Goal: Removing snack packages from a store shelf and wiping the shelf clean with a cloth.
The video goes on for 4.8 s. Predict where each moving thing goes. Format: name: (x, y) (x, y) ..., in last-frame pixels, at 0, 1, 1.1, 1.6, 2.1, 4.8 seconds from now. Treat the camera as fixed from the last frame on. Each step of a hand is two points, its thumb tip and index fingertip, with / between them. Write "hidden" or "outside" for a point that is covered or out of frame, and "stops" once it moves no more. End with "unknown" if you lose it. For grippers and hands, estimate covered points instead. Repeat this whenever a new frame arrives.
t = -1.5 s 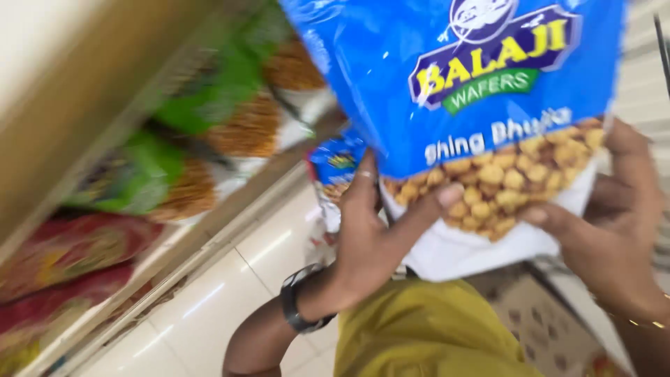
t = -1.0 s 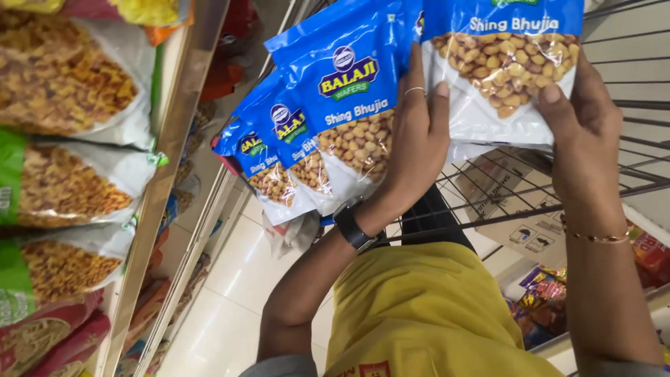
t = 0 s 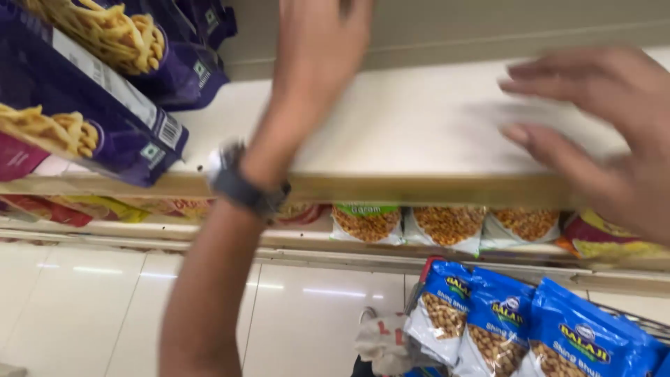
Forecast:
left hand: outside/(364, 5) outside outside outside outside/(316, 1) unknown
right hand: (517, 140)/(518, 95) outside outside outside (457, 97)/(464, 69) (575, 127)/(566, 113)

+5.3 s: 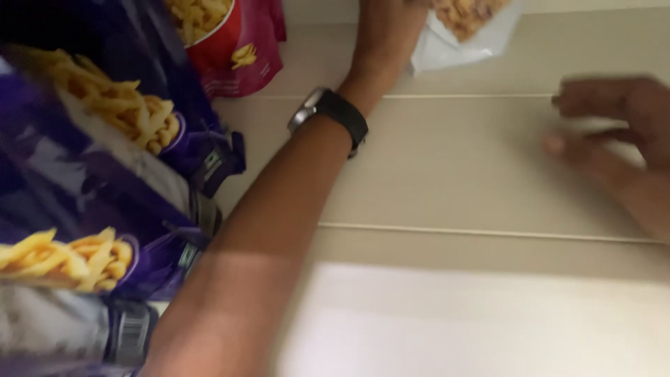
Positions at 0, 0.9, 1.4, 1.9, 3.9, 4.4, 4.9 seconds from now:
blue Balaji Shing Bhujia packet: (466, 26) outside hidden outside outside outside outside
left hand: outside (609, 7)/outside outside outside outside outside outside
right hand: (552, 145)/(575, 101) (609, 113)/(641, 32) outside outside outside outside outside

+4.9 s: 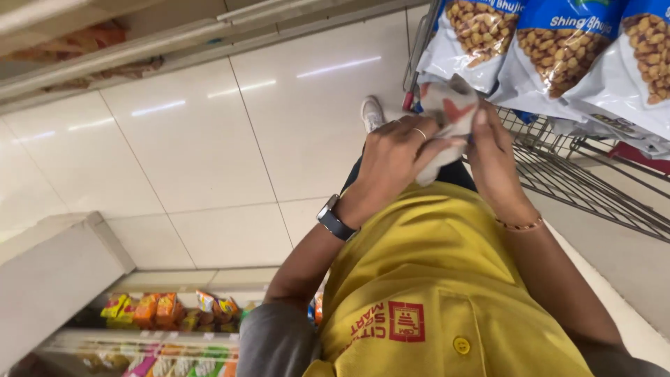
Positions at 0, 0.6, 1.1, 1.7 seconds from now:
grey-white cloth with red marks: (447, 120) (516, 127) (497, 79) (517, 113)
wire shopping cart: (565, 136) (565, 136) (567, 140) (551, 153)
left hand: (448, 139)/(433, 126) (457, 139)/(473, 107) (467, 44)/(467, 11) (490, 71)/(440, 55)
right hand: (479, 114)/(459, 102) (480, 136)/(529, 103) (476, 89)/(519, 48) (491, 129)/(535, 93)

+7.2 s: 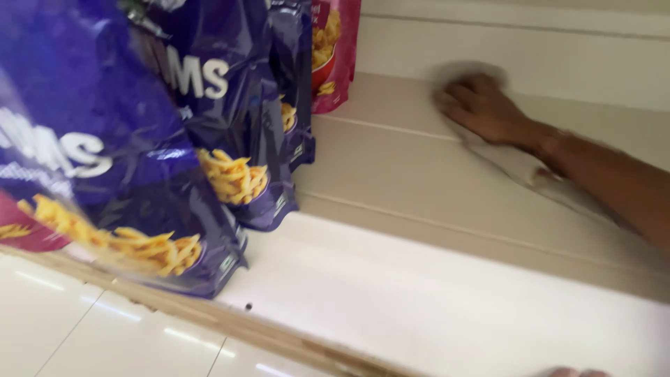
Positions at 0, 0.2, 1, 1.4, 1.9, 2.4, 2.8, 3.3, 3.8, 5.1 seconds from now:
grey-white cloth with red marks: (497, 141) (439, 160) (421, 120) (422, 185) (465, 314) outside outside outside hidden hidden
right hand: (449, 112)/(450, 93) (388, 158)/(371, 138) (371, 88)/(368, 74) (370, 139)/(362, 115) (361, 364)/(346, 298) outside outside outside unknown

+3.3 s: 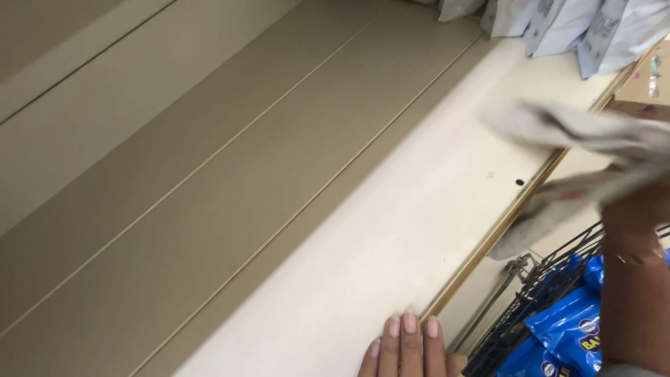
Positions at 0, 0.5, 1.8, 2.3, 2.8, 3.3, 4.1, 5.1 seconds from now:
grey-white cloth with red marks: (581, 152) hidden hidden (447, 128) (301, 293) (228, 266) (323, 176) (223, 260)
left hand: (466, 359)/(430, 323) (464, 355)/(429, 317) (452, 339)/(421, 304) (434, 290)/(430, 289) unknown

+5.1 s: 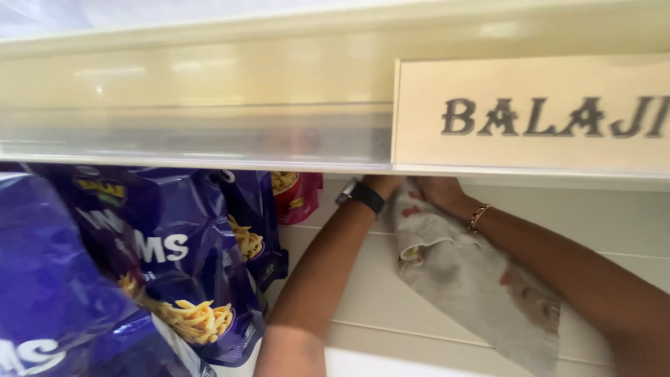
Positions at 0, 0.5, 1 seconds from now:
grey-white cloth with red marks: (471, 278) (492, 270) (451, 201)
left hand: (413, 146)/(407, 134) (391, 145)/(384, 131) (394, 139)/(388, 125)
right hand: (412, 184)/(412, 177) (438, 196)/(448, 186) (472, 177)/(469, 162)

